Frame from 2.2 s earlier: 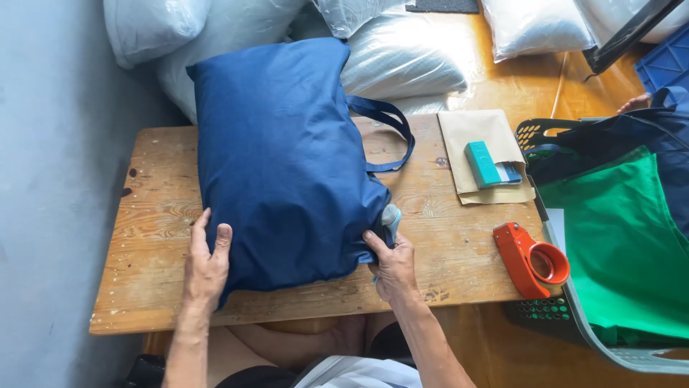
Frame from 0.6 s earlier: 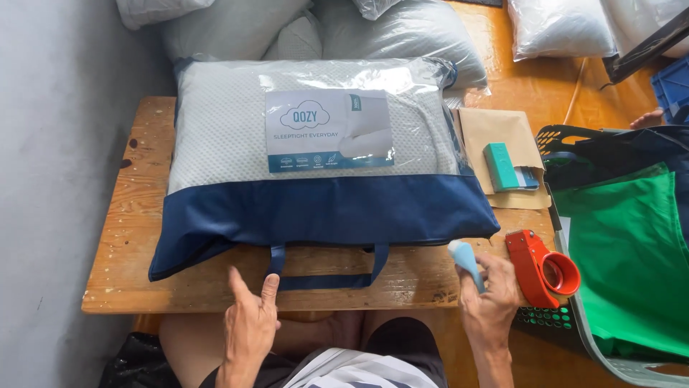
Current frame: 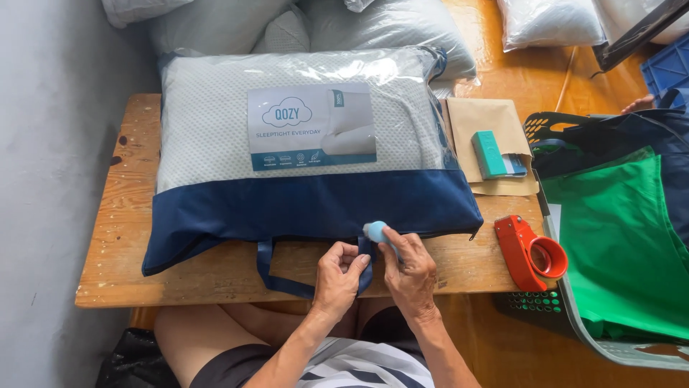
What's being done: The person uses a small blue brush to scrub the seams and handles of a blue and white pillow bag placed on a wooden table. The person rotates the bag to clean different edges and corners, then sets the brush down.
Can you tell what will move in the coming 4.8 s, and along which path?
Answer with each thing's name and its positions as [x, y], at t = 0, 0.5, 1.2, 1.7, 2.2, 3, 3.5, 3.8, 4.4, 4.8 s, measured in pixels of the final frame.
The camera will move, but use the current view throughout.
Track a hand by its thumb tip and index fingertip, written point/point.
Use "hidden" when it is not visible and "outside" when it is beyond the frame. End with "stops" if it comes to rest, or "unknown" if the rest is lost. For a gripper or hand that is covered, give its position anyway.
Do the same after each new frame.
small light blue brush: [381, 236] [358, 248] [399, 247] [360, 233] [358, 266] [351, 281] [360, 249] [350, 285] [352, 296] [345, 313]
left hand: [368, 256]/[362, 255] [364, 258]/[365, 261] [359, 261]/[359, 263] [358, 248]/[353, 244] [349, 234]/[358, 227] [349, 285]/[350, 298] [352, 293]/[349, 312] [344, 294]/[356, 290] [297, 262]/[359, 276] [330, 266]/[358, 277]
right hand: [380, 246]/[380, 231] [368, 255]/[364, 242] [396, 254]/[395, 240] [363, 240]/[358, 232] [358, 265]/[354, 262] [363, 283]/[354, 269] [365, 260]/[359, 246] [355, 288]/[349, 279] [357, 300]/[348, 286] [349, 316]/[343, 303]

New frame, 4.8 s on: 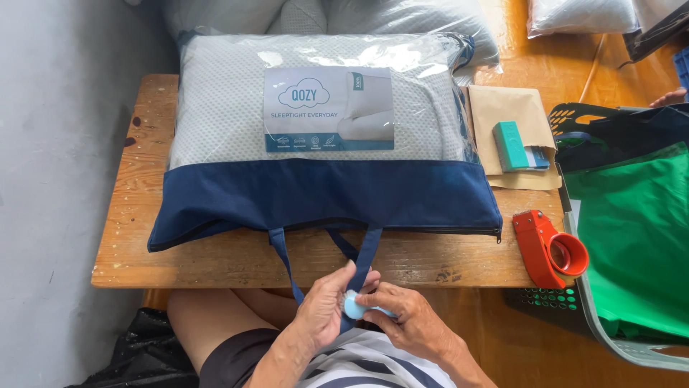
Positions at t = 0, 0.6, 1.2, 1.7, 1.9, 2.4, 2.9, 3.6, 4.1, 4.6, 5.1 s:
small light blue brush: [361, 306] [372, 274] [372, 281] [406, 200] [413, 177] [367, 301] [371, 275] [370, 308] [392, 272] [375, 298] [369, 309]
left hand: [346, 258]/[373, 270] [372, 233]/[386, 244] [336, 290]/[351, 286] [345, 290]/[356, 292] [356, 285]/[366, 286] [348, 304]/[347, 279] [343, 307]/[339, 279] [336, 264]/[380, 255] [334, 254]/[384, 253] [351, 309]/[353, 294] [305, 258]/[303, 248]
right hand: [365, 309]/[359, 296] [371, 275]/[362, 266] [374, 291]/[382, 265] [399, 204]/[407, 192] [405, 181]/[413, 175] [376, 299]/[369, 286] [370, 283]/[366, 273] [375, 309]/[370, 296] [388, 288]/[384, 274] [382, 291]/[374, 288] [368, 307]/[370, 310]

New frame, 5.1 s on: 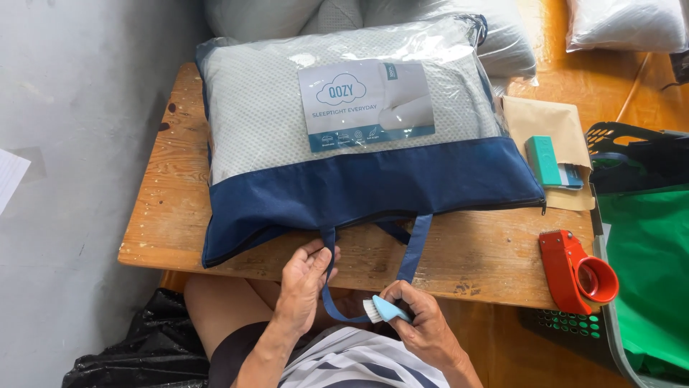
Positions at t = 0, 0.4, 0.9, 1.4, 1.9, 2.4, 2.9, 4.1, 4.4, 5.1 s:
small light blue brush: [386, 310] [376, 275] [332, 258] [369, 226] [348, 234] [344, 284] [349, 266] [374, 278] [370, 280] [383, 282]
left hand: [326, 253]/[323, 242] [332, 260]/[324, 252] [336, 266]/[327, 245] [339, 270]/[328, 246] [343, 273]/[341, 268] [345, 286]/[337, 261] [332, 265]/[344, 250] [353, 258]/[366, 253] [346, 245]/[368, 240] [335, 236]/[358, 230]
right hand: [385, 308]/[388, 311] [368, 291]/[367, 256] [334, 264]/[324, 242] [365, 235]/[362, 220] [353, 242]/[347, 225] [345, 280]/[338, 268] [351, 277]/[344, 259] [375, 289]/[375, 268] [375, 294]/[372, 274] [384, 289]/[387, 275]

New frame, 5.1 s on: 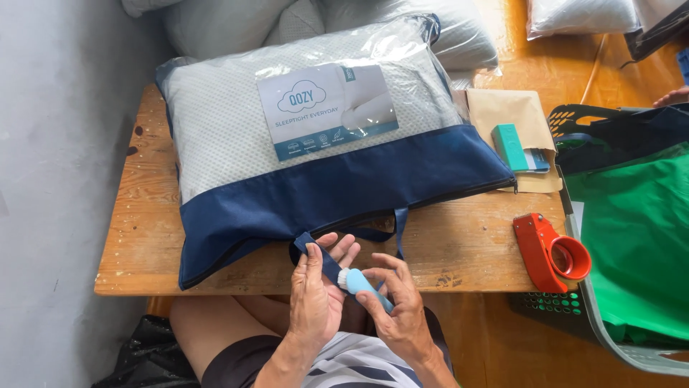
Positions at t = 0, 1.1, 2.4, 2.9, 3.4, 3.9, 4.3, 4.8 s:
blue and white pillow bag: [322, 138] [327, 144] [327, 140] [327, 140] [331, 140] [328, 140] [329, 139] [338, 140]
small light blue brush: [362, 286] [344, 252] [363, 282] [377, 282] [364, 290] [379, 265] [410, 241] [414, 240]
left hand: [308, 245]/[333, 236] [316, 233]/[338, 228] [305, 254]/[328, 248] [324, 268]/[344, 258] [313, 278]/[335, 285] [321, 281]/[324, 295] [325, 282]/[328, 293] [362, 166]/[349, 121]
right hand: [363, 292]/[364, 278] [340, 262]/[349, 249] [367, 290]/[372, 252] [377, 295]/[378, 268] [367, 300]/[371, 274] [371, 283]/[376, 256] [405, 249]/[411, 231] [413, 250]/[421, 231]

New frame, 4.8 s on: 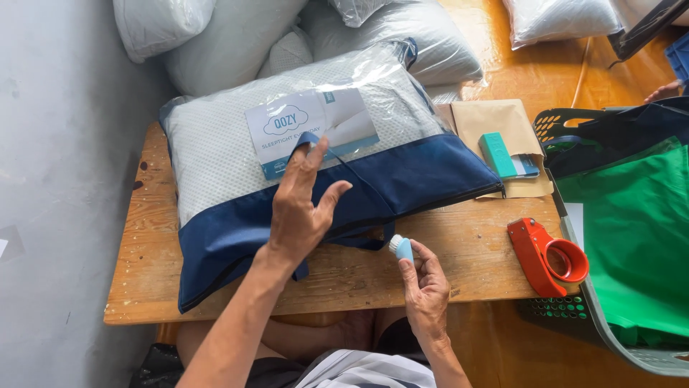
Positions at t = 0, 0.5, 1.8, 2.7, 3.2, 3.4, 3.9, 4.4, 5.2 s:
blue and white pillow bag: [317, 162] [315, 159] [305, 165] [304, 164] [302, 165] [300, 165] [298, 163] [306, 164] [306, 166]
small light blue brush: [404, 251] [402, 220] [391, 197] [326, 154] [322, 145] [341, 172] [367, 220] [340, 247] [386, 245]
left hand: [343, 184]/[324, 145] [324, 135]/[310, 142] [320, 127]/[312, 137] [316, 126]/[310, 140] [314, 127]/[308, 141] [315, 130]/[308, 142] [311, 202]/[307, 220] [319, 233]/[314, 256] [362, 249]/[346, 260]
right hand: [403, 261]/[410, 242] [399, 229]/[404, 210] [385, 205]/[384, 187] [332, 166]/[326, 148] [328, 156]/[323, 139] [347, 181]/[342, 165] [370, 233]/[374, 211] [347, 256]/[351, 234] [384, 260]/[385, 236]

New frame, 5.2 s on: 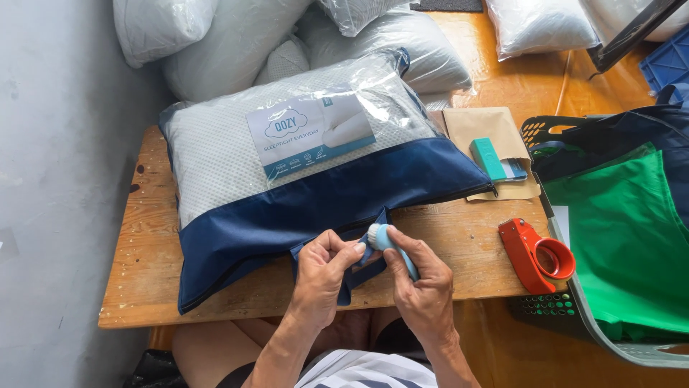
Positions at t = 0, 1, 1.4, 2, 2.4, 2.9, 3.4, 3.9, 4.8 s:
small light blue brush: [388, 241] [368, 265] [367, 273] [386, 218] [393, 223] [389, 172] [364, 159] [340, 161] [327, 170]
left hand: [364, 247]/[348, 257] [330, 205]/[382, 204] [330, 198]/[383, 202] [379, 238]/[386, 201] [372, 219]/[383, 189] [344, 135]/[388, 137] [336, 122]/[371, 117] [347, 126]/[348, 116] [340, 121]/[341, 126]
right hand: [386, 256]/[387, 233] [377, 268]/[373, 242] [371, 285]/[363, 263] [396, 225]/[385, 231] [396, 233]/[395, 213] [379, 189]/[379, 170] [362, 178]/[360, 160] [340, 166]/[336, 151] [328, 180]/[322, 169]

